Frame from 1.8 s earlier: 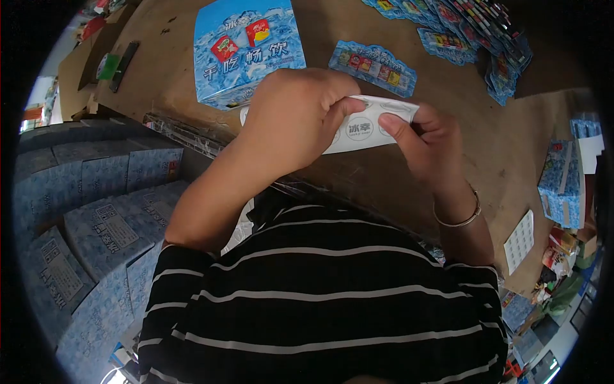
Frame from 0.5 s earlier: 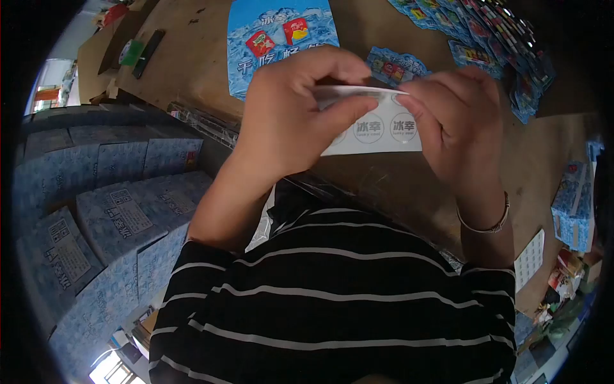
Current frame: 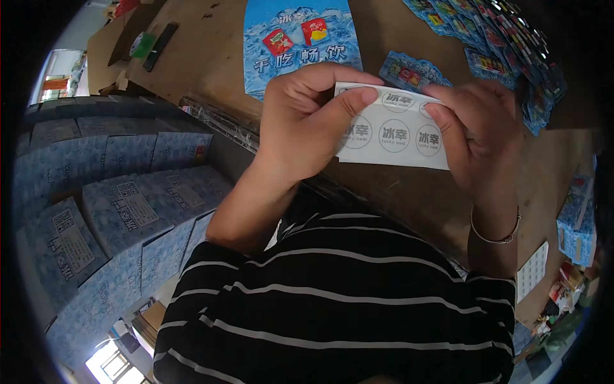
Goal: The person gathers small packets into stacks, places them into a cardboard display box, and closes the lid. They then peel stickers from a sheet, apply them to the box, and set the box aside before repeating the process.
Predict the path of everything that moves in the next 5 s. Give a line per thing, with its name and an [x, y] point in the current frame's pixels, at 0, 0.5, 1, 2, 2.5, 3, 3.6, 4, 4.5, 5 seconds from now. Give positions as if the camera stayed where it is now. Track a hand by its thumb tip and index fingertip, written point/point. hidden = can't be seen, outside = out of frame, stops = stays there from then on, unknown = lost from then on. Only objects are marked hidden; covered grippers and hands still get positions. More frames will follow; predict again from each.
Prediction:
white sticker sheet: [389, 130] [388, 138] [408, 137] [375, 146] [328, 131] [329, 131] [331, 131] [330, 123] stops
round clear sticker: [398, 100] [392, 109] [410, 113] [331, 91] [304, 87] [305, 88] hidden hidden hidden hidden
left hand: [374, 96]/[379, 85] [365, 97]/[369, 94] [394, 112]/[400, 101] [344, 132]/[348, 124] [297, 88]/[293, 81] [296, 84]/[296, 77] [301, 88]/[297, 64] [307, 86]/[291, 51] [310, 84]/[304, 66] [303, 66]/[276, 26]
right hand: [437, 106]/[435, 95] [422, 115]/[424, 104] [432, 119]/[434, 110] [373, 120]/[367, 112] [342, 106]/[321, 90] [342, 106]/[320, 90] [348, 106]/[317, 79] [347, 100]/[326, 48] [349, 102]/[332, 50] [346, 103]/[329, 53]

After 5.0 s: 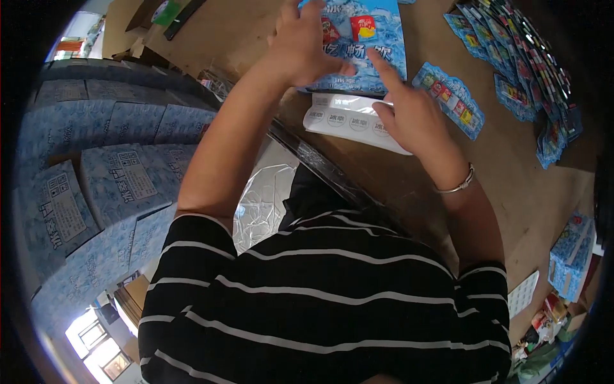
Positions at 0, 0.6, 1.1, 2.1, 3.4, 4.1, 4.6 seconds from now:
white sticker sheet: [355, 120] [350, 117] [335, 33] [432, 187] [543, 255] stops
closed blue display box: [353, 40] [330, 14] outside hidden hidden hidden hidden
open blue display box with white interior: [573, 250] [573, 250] [573, 250] [573, 250] hidden [257, 8] [256, 10]
stack of blue packets: [449, 98] [449, 98] [449, 98] [449, 98] [449, 98] [449, 98] [472, 116]
left hand: [342, 60]/[322, 14] [305, 47]/[311, 33] [197, 3]/outside unknown
right hand: [379, 106]/[373, 53] [376, 104]/[393, 42] [364, 16]/outside [460, 184]/[462, 148] unknown

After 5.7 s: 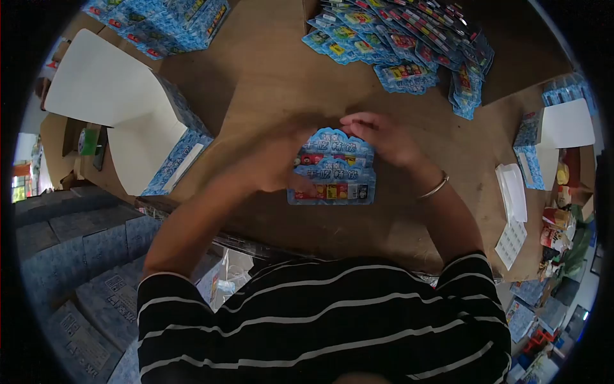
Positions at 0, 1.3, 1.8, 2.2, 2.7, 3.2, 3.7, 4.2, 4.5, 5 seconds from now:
open blue display box with white interior: [149, 130] [149, 130] [149, 130] [149, 130] [149, 130] [158, 127] [220, 98] [223, 105] stops
stack of blue packets: [332, 171] [332, 178] [338, 182] [342, 178] [343, 173] [348, 168] [353, 173] [352, 182] [376, 181] [205, 48]
left hand: [310, 191]/[320, 132] [305, 193]/[307, 166] [311, 187]/[310, 152] [316, 200]/[312, 140] [324, 192]/[303, 138] [204, 144]/[199, 141] [280, 149]/[275, 128] [331, 215]/[315, 154] [359, 205]/[355, 178] [194, 76]/[185, 43]
right hand: [350, 130]/[341, 125] [384, 40]/[387, 40] [398, 163]/[398, 153] [385, 204]/[393, 150] [358, 203]/[376, 150] [365, 194]/[374, 160] [369, 197]/[379, 161] [368, 197]/[384, 157] [367, 199]/[383, 164] [267, 29]/[277, 13]

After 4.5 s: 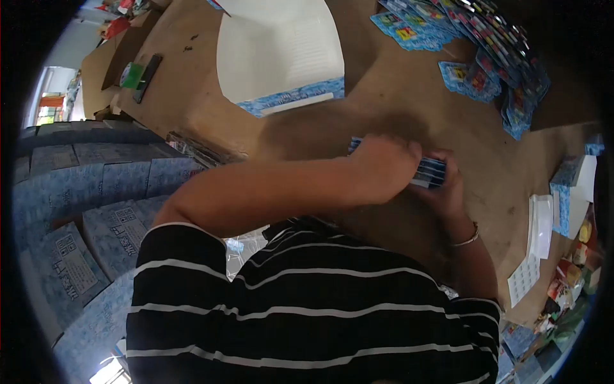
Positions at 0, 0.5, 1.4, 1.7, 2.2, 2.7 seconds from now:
stack of blue packets: [417, 168] outside [310, 28] [307, 21] stops
left hand: [397, 185]/[399, 158] [262, 20]/outside [296, 39]/[297, 19] [294, 31]/[296, 13] stops
right hand: [405, 184]/[429, 153] outside [328, 3]/outside [325, 3]/outside [326, 3]/outside [321, 2]/outside

